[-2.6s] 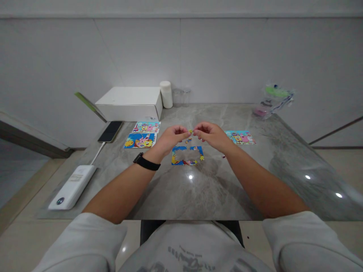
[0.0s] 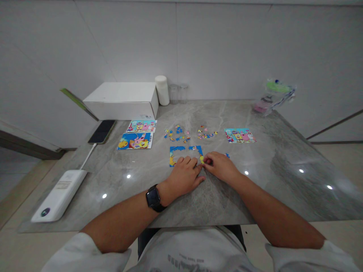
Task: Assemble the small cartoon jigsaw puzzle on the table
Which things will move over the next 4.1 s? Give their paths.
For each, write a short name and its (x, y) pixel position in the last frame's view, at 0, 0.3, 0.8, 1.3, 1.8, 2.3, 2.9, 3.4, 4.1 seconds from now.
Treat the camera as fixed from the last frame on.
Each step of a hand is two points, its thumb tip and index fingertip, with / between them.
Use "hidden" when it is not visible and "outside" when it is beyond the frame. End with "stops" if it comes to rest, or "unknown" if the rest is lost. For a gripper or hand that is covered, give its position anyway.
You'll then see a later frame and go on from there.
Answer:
left hand: (205, 179)/(202, 168) (205, 179)/(201, 167) (190, 159)/(190, 156) (160, 140)/(161, 139) (155, 132)/(157, 131) (164, 132)/(166, 130) (161, 132)/(163, 131) (168, 135)/(170, 135) (160, 132)/(166, 131)
right hand: (205, 164)/(204, 164) (204, 164)/(204, 164) (205, 160)/(203, 160) (200, 150)/(192, 148) (200, 152)/(194, 150) (201, 132)/(196, 131) (205, 136)/(202, 136) (208, 133)/(204, 133) (214, 131)/(208, 130)

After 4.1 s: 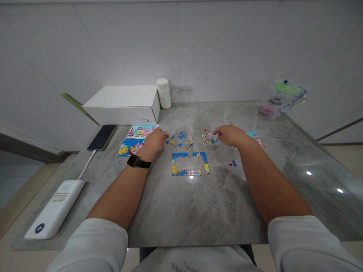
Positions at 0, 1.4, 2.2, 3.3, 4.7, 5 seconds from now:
left hand: (163, 137)/(168, 136) (181, 145)/(182, 144) (172, 136)/(177, 134) stops
right hand: (219, 136)/(213, 135) (198, 143)/(192, 144) (199, 141)/(192, 139) (209, 137)/(200, 136) (215, 139)/(207, 137) (220, 136)/(211, 138)

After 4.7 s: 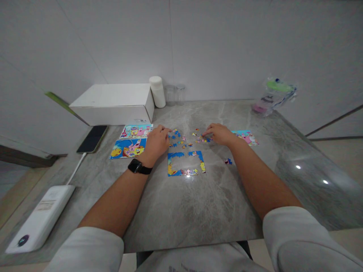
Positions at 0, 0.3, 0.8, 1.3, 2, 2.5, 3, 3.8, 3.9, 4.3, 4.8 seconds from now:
blue edge puzzle piece: (207, 140) (207, 140) (207, 140) (207, 138) (185, 135) (184, 142) (186, 151) stops
left hand: (167, 136)/(172, 132) (167, 135)/(172, 132) (167, 136)/(171, 132) (167, 135)/(172, 131) (184, 136)/(183, 136) (183, 142)/(181, 144) (176, 147)/(179, 147) (179, 164)/(184, 161) stops
right hand: (210, 138)/(203, 136) (215, 135)/(206, 137) (212, 136)/(207, 135) (212, 141)/(208, 140) (185, 137)/(186, 135) (186, 143)/(182, 141) (189, 152)/(186, 150) (189, 155)/(188, 152) stops

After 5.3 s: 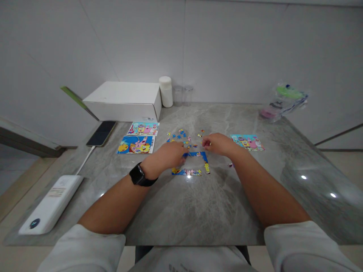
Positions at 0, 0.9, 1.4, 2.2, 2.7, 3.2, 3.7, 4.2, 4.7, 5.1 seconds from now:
yellow patterned puzzle piece: hidden hidden (227, 135) (229, 129) (208, 172) (203, 173) (202, 174) (207, 174) (207, 175) (206, 177)
left hand: (184, 159)/(186, 156) (172, 154)/(176, 152) (175, 142)/(176, 142) (181, 143)/(182, 141) (197, 178)/(199, 174) (198, 186)/(200, 178) (198, 188)/(200, 179) (202, 190)/(204, 176) stops
right hand: (206, 148)/(203, 147) (213, 148)/(209, 145) (229, 136)/(224, 134) (227, 131)/(224, 130) (207, 166)/(206, 166) (205, 169)/(203, 169) (203, 170)/(202, 169) (211, 171)/(207, 168) (209, 173)/(205, 172) (211, 166)/(208, 162)

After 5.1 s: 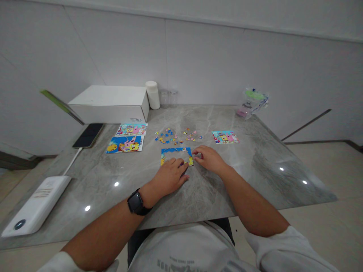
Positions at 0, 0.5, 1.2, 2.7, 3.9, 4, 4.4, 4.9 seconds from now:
yellow-orange inner puzzle piece: hidden hidden hidden (173, 138) (167, 161) stops
left hand: (188, 177)/(190, 167) (165, 166)/(167, 154) (169, 168)/(170, 156) (159, 141)/(160, 140) (164, 168)/(163, 165) (163, 169)/(162, 166) (163, 170)/(163, 167) (164, 170)/(166, 168)
right hand: (196, 158)/(192, 155) (191, 164)/(187, 156) (192, 165)/(187, 158) (176, 139)/(174, 140) (170, 161)/(171, 163) (170, 162)/(171, 165) (169, 163)/(170, 166) (168, 157)/(169, 158)

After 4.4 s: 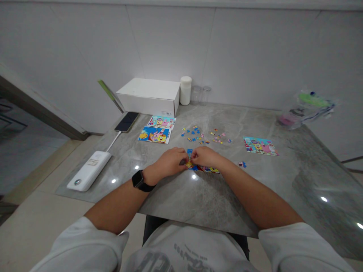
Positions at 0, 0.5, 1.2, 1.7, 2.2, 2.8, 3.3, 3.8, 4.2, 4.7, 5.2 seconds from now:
multicolored inner puzzle piece: hidden hidden (187, 138) (196, 148) (197, 157) (197, 148) (199, 152) (194, 161) (192, 163) (192, 163) (195, 164)
left hand: (186, 166)/(187, 164) (187, 167)/(189, 166) (186, 158)/(185, 158) (187, 169)/(192, 169) (189, 174)/(193, 172) (190, 169)/(193, 168) (189, 171)/(193, 169) (190, 175)/(193, 172) (190, 176)/(193, 173) (189, 175)/(193, 172) (186, 153)/(185, 154)
right hand: (193, 161)/(193, 164) (192, 155)/(193, 156) (192, 141)/(189, 140) (197, 150)/(196, 150) (197, 157)/(195, 156) (199, 151)/(193, 148) (197, 151)/(197, 151) (197, 162)/(194, 162) (195, 162)/(193, 162) (194, 164)/(193, 163) (209, 141)/(208, 142)

